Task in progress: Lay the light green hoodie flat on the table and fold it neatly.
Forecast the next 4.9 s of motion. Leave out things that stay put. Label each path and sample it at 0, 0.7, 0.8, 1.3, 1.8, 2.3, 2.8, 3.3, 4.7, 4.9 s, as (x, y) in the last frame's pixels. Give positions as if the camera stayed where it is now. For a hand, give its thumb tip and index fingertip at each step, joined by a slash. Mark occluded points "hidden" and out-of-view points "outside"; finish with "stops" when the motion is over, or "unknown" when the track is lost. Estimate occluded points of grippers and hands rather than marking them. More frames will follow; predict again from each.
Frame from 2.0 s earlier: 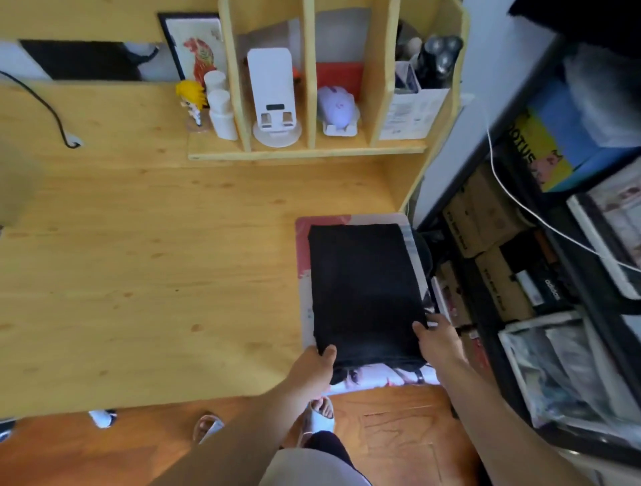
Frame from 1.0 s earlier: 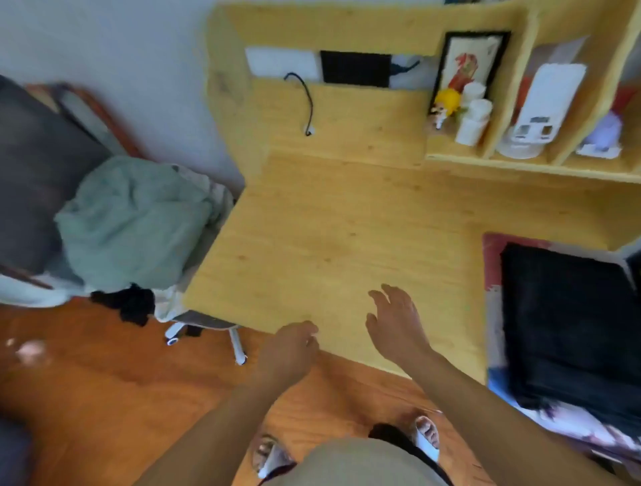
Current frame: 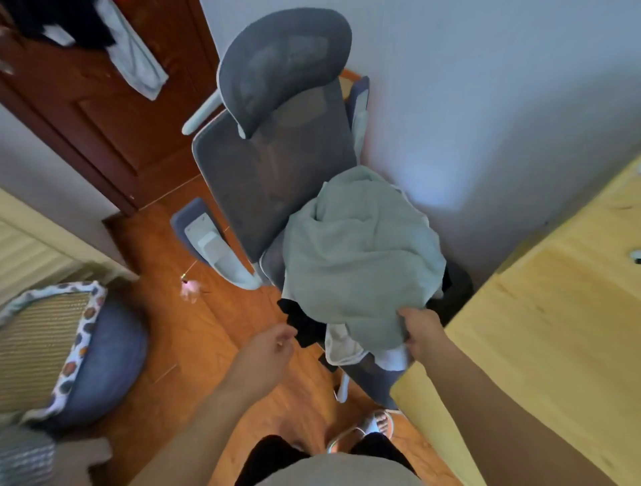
light green hoodie: (363, 256) (393, 207) (399, 175) outside hidden outside hidden hidden outside outside
left hand: (289, 337)/(297, 324) (303, 130)/(304, 142) (307, 40)/(312, 58) unknown
right hand: (396, 308)/(404, 311) (605, 35)/(601, 29) outside unknown

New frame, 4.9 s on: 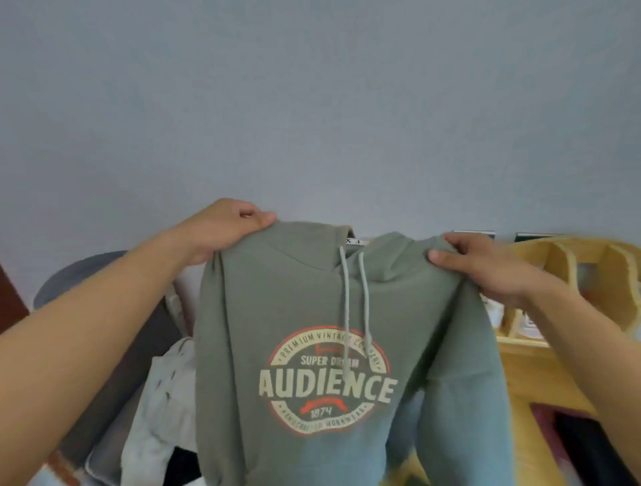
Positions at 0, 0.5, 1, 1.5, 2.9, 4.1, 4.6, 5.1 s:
light green hoodie: (330, 371) (406, 310) (436, 314) (392, 421) (395, 429) (427, 419) (420, 425) (416, 427)
left hand: (280, 217)/(268, 232) (313, 166)/(301, 192) (340, 127)/(332, 146) (329, 314)/(331, 320) (364, 376)/(357, 360) outside outside outside/(473, 481)
right hand: (427, 255)/(422, 260) (533, 155)/(536, 151) (565, 107)/(571, 122) (433, 317)/(440, 320) (436, 376)/(445, 365) outside outside (572, 455)/(571, 442)

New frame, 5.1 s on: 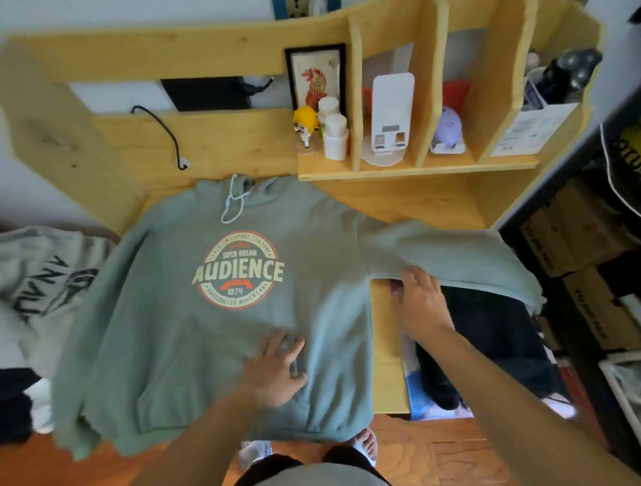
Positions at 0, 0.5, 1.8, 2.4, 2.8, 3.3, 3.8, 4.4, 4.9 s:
light green hoodie: (238, 301) (237, 302) (172, 311) (152, 297) (129, 299) (191, 300) (232, 304) (234, 294) (241, 284)
left hand: (306, 372)/(302, 333) (56, 405)/(29, 407) outside outside outside outside/(4, 308) (151, 308)/(156, 288) (155, 297)/(152, 278) (176, 267)/(178, 246)
right hand: (396, 294)/(403, 277) (196, 330)/(205, 303) (163, 379)/(185, 350) (84, 282)/(118, 266) (99, 300)/(113, 264) (141, 277)/(165, 255) (245, 282)/(269, 262) (283, 292)/(299, 277) (264, 211)/(281, 187)

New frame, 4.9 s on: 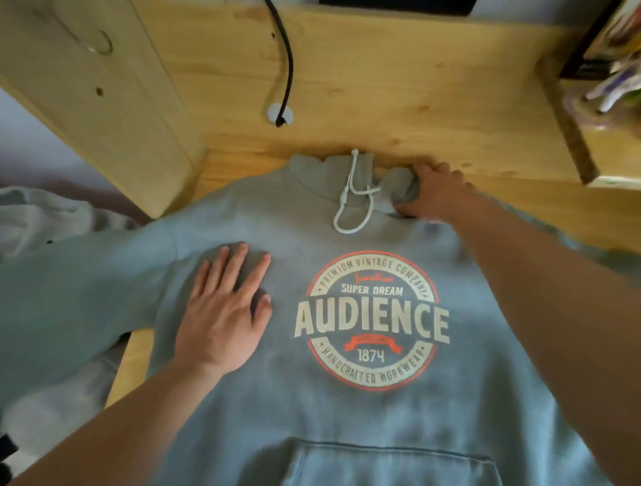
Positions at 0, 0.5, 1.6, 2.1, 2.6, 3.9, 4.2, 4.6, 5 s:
light green hoodie: (366, 336) (368, 329) (373, 350) (354, 353) (364, 354) (372, 355) (369, 354) (370, 351) (367, 356)
left hand: (261, 296)/(260, 257) (254, 293)/(246, 257) (248, 231)/(241, 187) (253, 268)/(265, 257) (304, 274)/(299, 281) (299, 255)/(299, 257) (328, 242)/(320, 258) (356, 249)/(324, 249) (322, 269)/(317, 268)
right hand: (393, 212)/(416, 175) (472, 203)/(464, 189) outside (475, 369)/(496, 404) (428, 299)/(419, 261) (499, 267)/(490, 263) (464, 248)/(471, 270) (448, 283)/(449, 288) (444, 280)/(442, 290)

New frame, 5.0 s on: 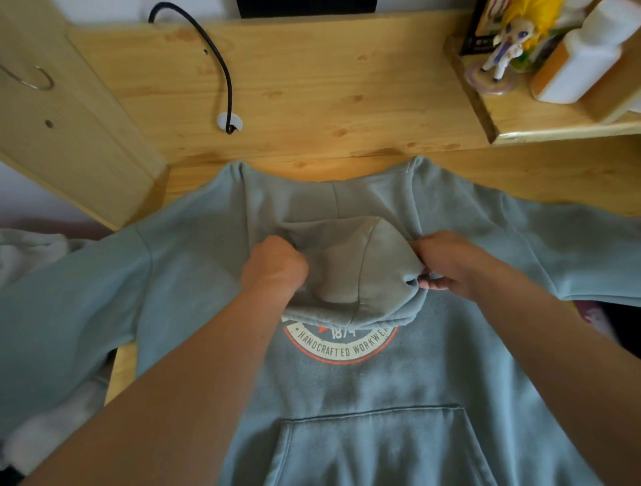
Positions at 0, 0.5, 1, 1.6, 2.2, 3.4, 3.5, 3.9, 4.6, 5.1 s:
light green hoodie: (343, 331) (342, 330) (342, 316) (337, 291) (337, 301) (342, 319) stops
left hand: (290, 259)/(287, 259) (310, 251)/(308, 250) (241, 199)/(224, 199) (240, 95)/(246, 116) (229, 184)/(240, 181) (254, 250)/(245, 221) (254, 254)/(248, 224) (271, 259)/(263, 229) (336, 256)/(328, 220) (256, 230)/(243, 203)
right hand: (400, 249)/(401, 260) (430, 248)/(407, 239) (436, 182)/(428, 174) (385, 147)/(383, 114) (431, 174)/(404, 159) (441, 209)/(435, 205) (442, 207)/(433, 198) (428, 195)/(412, 219) (372, 227)/(376, 190) (363, 224)/(373, 191)

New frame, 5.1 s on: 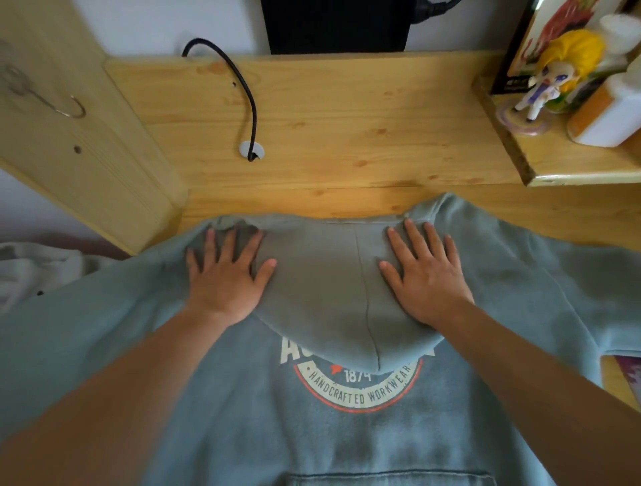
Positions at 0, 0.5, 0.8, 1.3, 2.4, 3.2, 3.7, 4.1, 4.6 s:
light green hoodie: (356, 361) (355, 362) (359, 361) (352, 360) (343, 367) (370, 364) (376, 380) (376, 380) (351, 415)
left hand: (271, 258)/(259, 229) (238, 252)/(220, 227) (319, 234)/(312, 204) (355, 282)/(350, 247) (333, 296)/(336, 259) (260, 251)/(249, 221) outside outside outside
right hand: (382, 258)/(393, 224) (392, 260)/(400, 227) (393, 263)/(402, 228) (459, 223)/(466, 190) (428, 235)/(426, 210) (384, 256)/(395, 226) (264, 371)/(275, 322) (274, 454)/(299, 397) (187, 422)/(194, 366)

